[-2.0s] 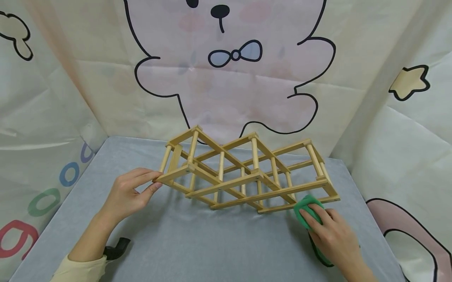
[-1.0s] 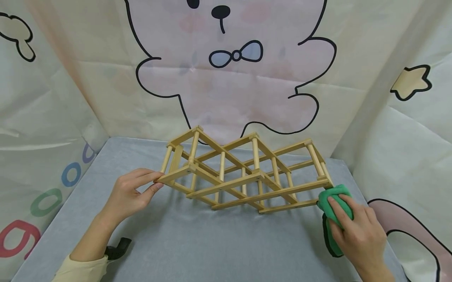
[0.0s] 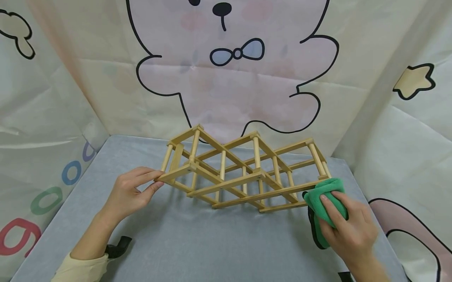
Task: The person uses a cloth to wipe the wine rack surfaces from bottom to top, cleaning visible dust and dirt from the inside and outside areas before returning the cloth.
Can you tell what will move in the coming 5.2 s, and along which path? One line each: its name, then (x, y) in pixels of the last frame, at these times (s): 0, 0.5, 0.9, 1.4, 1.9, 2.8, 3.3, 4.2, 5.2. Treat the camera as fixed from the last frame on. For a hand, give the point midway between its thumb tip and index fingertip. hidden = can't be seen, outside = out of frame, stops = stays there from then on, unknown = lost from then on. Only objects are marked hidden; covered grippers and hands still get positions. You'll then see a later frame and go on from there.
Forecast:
green cloth: (324, 204) (299, 211) (290, 211) (277, 203) (266, 198) (230, 205) (216, 198) (203, 193) (262, 192)
right hand: (329, 204) (298, 210) (286, 210) (274, 202) (262, 199) (221, 205) (207, 198) (192, 194) (259, 193)

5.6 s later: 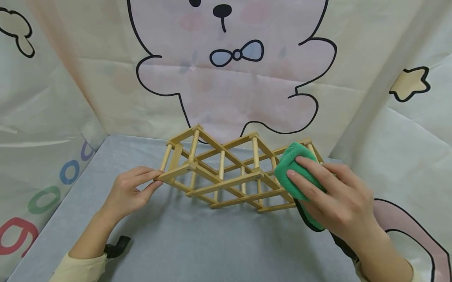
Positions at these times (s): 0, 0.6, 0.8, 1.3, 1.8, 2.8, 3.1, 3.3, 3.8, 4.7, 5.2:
green cloth: (300, 179) (349, 160) (362, 153) (351, 151) (332, 158) (332, 158) (335, 154) (337, 139) (298, 130) (290, 153) (288, 152)
right hand: (298, 177) (358, 144) (367, 138) (348, 143) (323, 160) (323, 158) (326, 150) (329, 136) (292, 128) (275, 157) (273, 154)

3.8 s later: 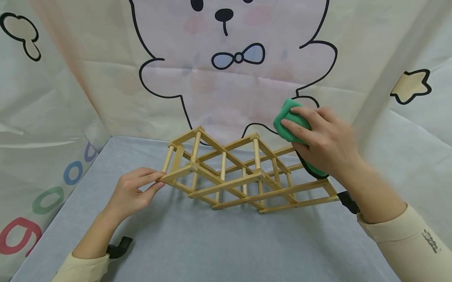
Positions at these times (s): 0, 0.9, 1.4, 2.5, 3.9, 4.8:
green cloth: (298, 132) (291, 155) (289, 154) (269, 124) (237, 149) (241, 131)
right hand: (292, 130) (276, 159) (274, 156) (256, 118) (223, 152) (235, 126)

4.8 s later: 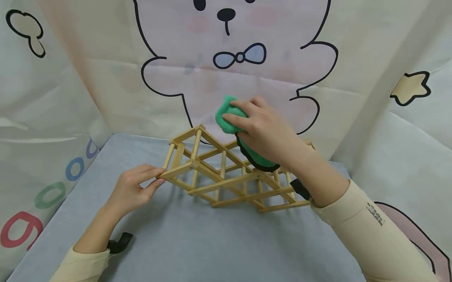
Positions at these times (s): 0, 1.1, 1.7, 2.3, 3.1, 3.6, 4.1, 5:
green cloth: (242, 129) (347, 141) (360, 175) (368, 187) (355, 202) (342, 218) (334, 221) (332, 216)
left hand: (169, 177) (198, 165) (197, 163) (202, 134) (201, 123) stops
right hand: (235, 125) (343, 129) (358, 163) (367, 173) (356, 191) (345, 208) (335, 214) (334, 207)

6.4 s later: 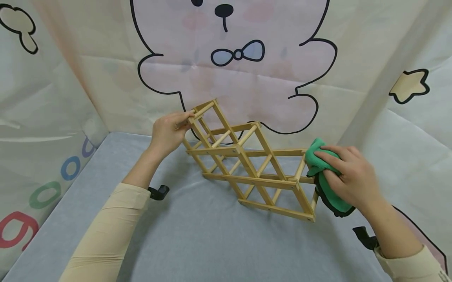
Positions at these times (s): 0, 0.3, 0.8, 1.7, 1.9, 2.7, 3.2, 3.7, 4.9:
wooden wine rack: (245, 164) (245, 164) (246, 164) (245, 163) (246, 164) (246, 164) (246, 164) (247, 163) (263, 182)
green cloth: (326, 173) (318, 182) (323, 200) (339, 214) (344, 209) (356, 201) (358, 201) (360, 202) (363, 206)
left hand: (197, 121) (197, 121) (197, 119) (195, 120) (194, 119) (255, 137) (260, 137) (257, 136) (268, 140)
right hand: (327, 161) (316, 170) (318, 192) (334, 206) (340, 200) (355, 191) (359, 190) (360, 191) (364, 193)

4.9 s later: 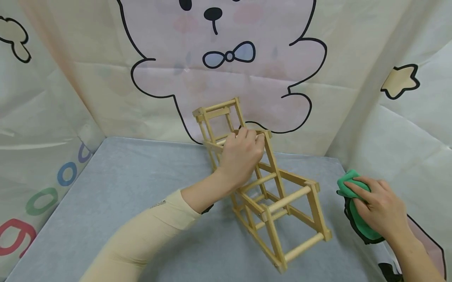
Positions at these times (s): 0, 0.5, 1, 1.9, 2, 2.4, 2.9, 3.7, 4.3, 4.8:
wooden wine rack: (256, 182) (253, 184) (239, 184) (232, 183) (232, 183) (233, 183) (233, 184) (233, 184) (226, 171) (226, 160)
left hand: (260, 140) (267, 141) (260, 142) (259, 150) (259, 151) (260, 152) (258, 148) (219, 197) (200, 173) (188, 144)

